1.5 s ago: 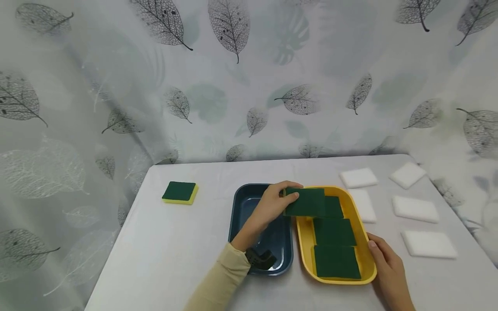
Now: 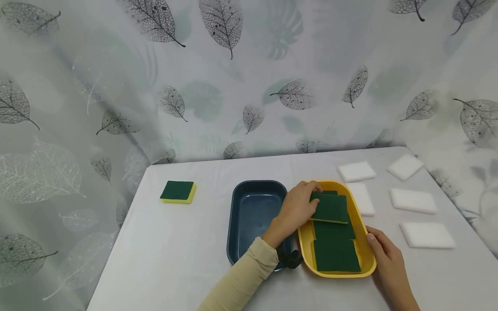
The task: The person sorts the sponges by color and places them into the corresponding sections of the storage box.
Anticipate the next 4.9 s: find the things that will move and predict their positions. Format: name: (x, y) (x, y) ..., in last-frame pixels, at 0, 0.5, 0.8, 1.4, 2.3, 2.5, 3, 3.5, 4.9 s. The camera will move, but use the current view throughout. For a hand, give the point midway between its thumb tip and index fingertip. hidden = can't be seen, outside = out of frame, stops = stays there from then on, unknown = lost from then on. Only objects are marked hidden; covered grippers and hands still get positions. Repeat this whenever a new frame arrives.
left hand: (323, 196) (323, 197) (323, 197) (317, 192) (251, 169) (231, 168) (200, 175) (190, 184) (183, 197)

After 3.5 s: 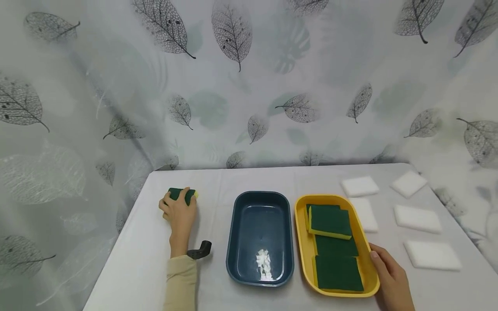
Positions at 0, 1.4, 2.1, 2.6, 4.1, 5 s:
green and yellow sponge: (181, 196) (183, 201) (187, 200) (189, 202) (271, 224) (330, 248)
left hand: (192, 191) (185, 204) (179, 204) (182, 207) (262, 226) (320, 246)

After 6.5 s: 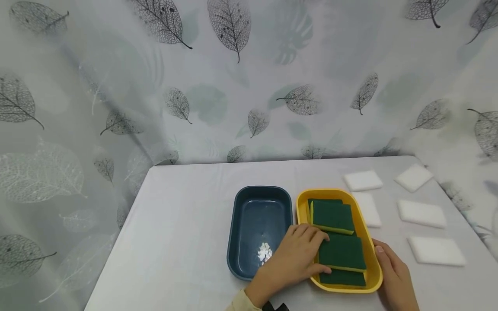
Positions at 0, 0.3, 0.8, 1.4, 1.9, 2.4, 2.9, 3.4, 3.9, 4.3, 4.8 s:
white sponge: (368, 210) (368, 210) (368, 210) (368, 210) (368, 210) (366, 206) (365, 206) (370, 207) (374, 206) (377, 205) (379, 202)
left hand: (332, 255) (332, 250) (308, 235) (234, 220) (232, 225) (236, 229) (234, 229) (229, 229) stops
right hand: (374, 243) (375, 243) (377, 240) (379, 219) (367, 215) (363, 221) (367, 221) (374, 216) (379, 215) (381, 214) (384, 212)

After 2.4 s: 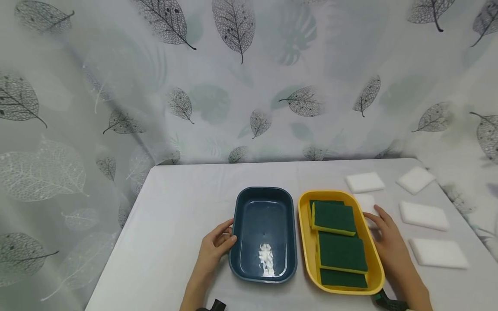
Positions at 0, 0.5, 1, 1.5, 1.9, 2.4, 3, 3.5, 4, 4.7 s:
white sponge: (367, 207) (367, 208) (372, 209) (376, 208) (378, 206) (381, 204) (361, 200) (319, 213) (285, 231) (254, 254)
right hand: (365, 222) (368, 222) (375, 218) (381, 216) (382, 216) (386, 213) (367, 214) (331, 229) (299, 247) (268, 264)

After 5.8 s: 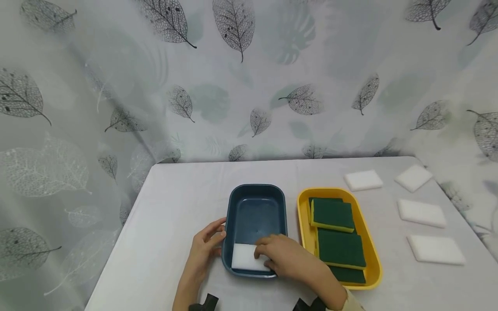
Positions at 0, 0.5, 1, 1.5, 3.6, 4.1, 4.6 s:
white sponge: (437, 250) (437, 250) (437, 250) (437, 250) hidden hidden (434, 226)
right hand: (262, 265) (263, 253) (303, 226) (351, 205) unknown

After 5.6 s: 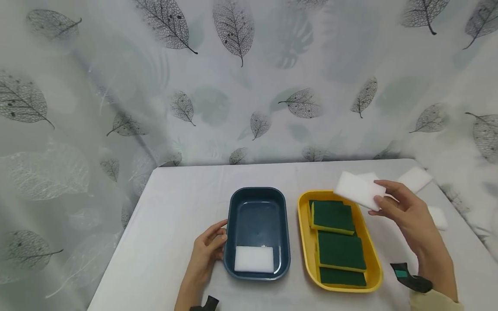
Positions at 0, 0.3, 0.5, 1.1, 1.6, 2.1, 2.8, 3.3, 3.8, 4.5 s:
white sponge: (360, 191) (336, 190) (327, 190) (303, 194) (270, 213) (255, 236) (254, 226) (256, 236) (256, 237) (255, 228)
right hand: (375, 191) (353, 193) (344, 193) (318, 200) (287, 218) (269, 235) (269, 231) (268, 241) (270, 242) (267, 234)

